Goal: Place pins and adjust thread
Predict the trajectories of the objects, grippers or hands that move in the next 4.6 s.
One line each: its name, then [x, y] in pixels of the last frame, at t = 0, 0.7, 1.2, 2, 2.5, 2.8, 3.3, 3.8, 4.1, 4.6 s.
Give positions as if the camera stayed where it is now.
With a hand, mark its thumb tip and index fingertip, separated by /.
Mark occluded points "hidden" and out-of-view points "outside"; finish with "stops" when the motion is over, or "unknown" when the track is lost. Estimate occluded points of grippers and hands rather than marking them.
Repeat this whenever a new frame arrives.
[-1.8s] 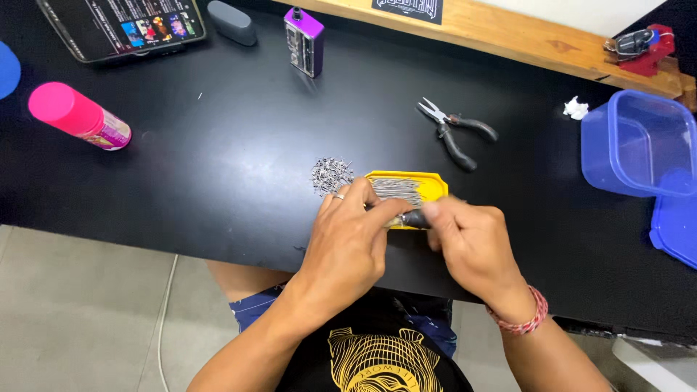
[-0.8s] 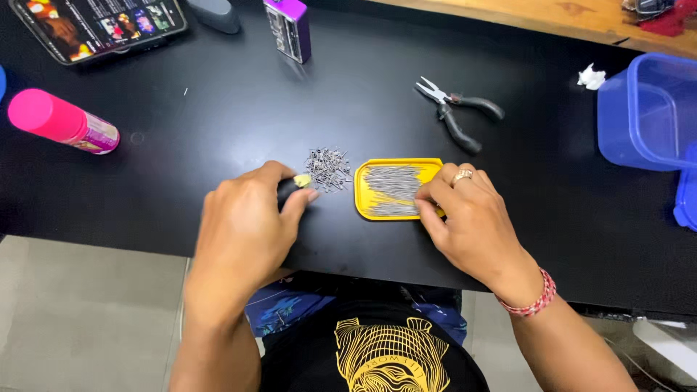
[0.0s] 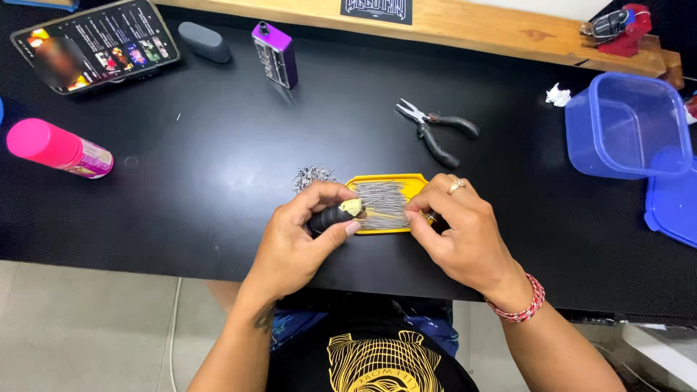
black-handled tool with pale yellow tip: [335, 215] [364, 235] [354, 232] [368, 233] [370, 227] [373, 227] [371, 224] [346, 215] [282, 205] [324, 219]
black cylindrical twisting tool: [436, 221] [434, 255] [415, 250] [403, 226] [399, 222] [403, 223] [402, 216] [455, 190] [420, 218] [428, 219]
thin metal pin: hidden [391, 247] [384, 222] [384, 229] hidden hidden hidden [382, 202] hidden hidden
left hand: [356, 227]/[353, 202] [367, 241]/[389, 227] [375, 238]/[381, 222] [368, 243]/[380, 223] [361, 234]/[383, 216] [366, 232]/[390, 214] [360, 227]/[390, 207] [368, 226]/[364, 200] [304, 211]/[276, 205] [347, 227]/[337, 197]
right hand: [411, 210]/[412, 214] [395, 245]/[394, 247] [392, 232]/[389, 233] [403, 244]/[402, 216] [391, 242]/[402, 214] [417, 200]/[417, 256] [398, 225]/[405, 209] [448, 206]/[456, 186] [408, 216]/[406, 213] [409, 211]/[411, 213]

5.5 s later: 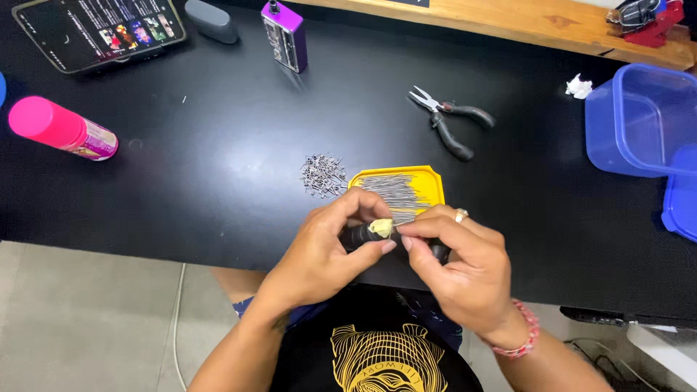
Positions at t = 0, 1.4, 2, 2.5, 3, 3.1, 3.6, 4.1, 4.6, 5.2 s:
black-handled tool with pale yellow tip: [366, 232] [384, 227] [380, 218] [380, 218] [352, 206] [334, 193] [323, 202] [349, 210] [374, 232] [365, 228]
black cylindrical twisting tool: [438, 250] [415, 223] [411, 214] [413, 215] [481, 183] [469, 195] [432, 210] [448, 217] [444, 254] [427, 246]
thin metal pin: [399, 229] [395, 238] hidden hidden [394, 190] hidden hidden hidden hidden hidden
thin metal pin: hidden hidden hidden hidden hidden hidden hidden hidden [402, 242] [398, 218]
left hand: [390, 241]/[384, 221] [370, 231]/[402, 209] [367, 223]/[395, 209] [372, 221]/[398, 202] [376, 213]/[369, 191] [362, 206]/[356, 189] [346, 208]/[341, 189] [366, 223]/[367, 195] [379, 241]/[402, 225] [392, 236]/[395, 219]
right hand: [401, 240]/[398, 236] [421, 199]/[424, 248] [422, 209]/[406, 213] [401, 235]/[408, 200] [469, 196]/[489, 176] [446, 195]/[450, 189] [416, 204]/[419, 202] [422, 209]/[424, 213] [410, 238]/[410, 247] [396, 230]/[395, 232]

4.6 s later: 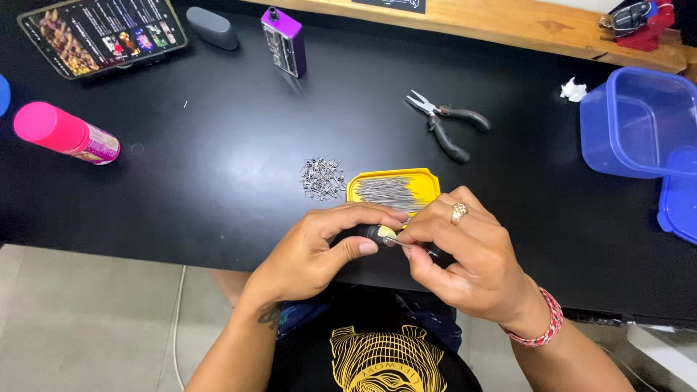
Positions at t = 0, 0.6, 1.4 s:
black cylindrical twisting tool: [439, 254] [423, 246] [411, 226]
thin metal pin: [399, 242] [395, 219] [392, 237]
right hand: [406, 238]/[406, 247] [393, 231]/[392, 232] [411, 235]/[412, 215]

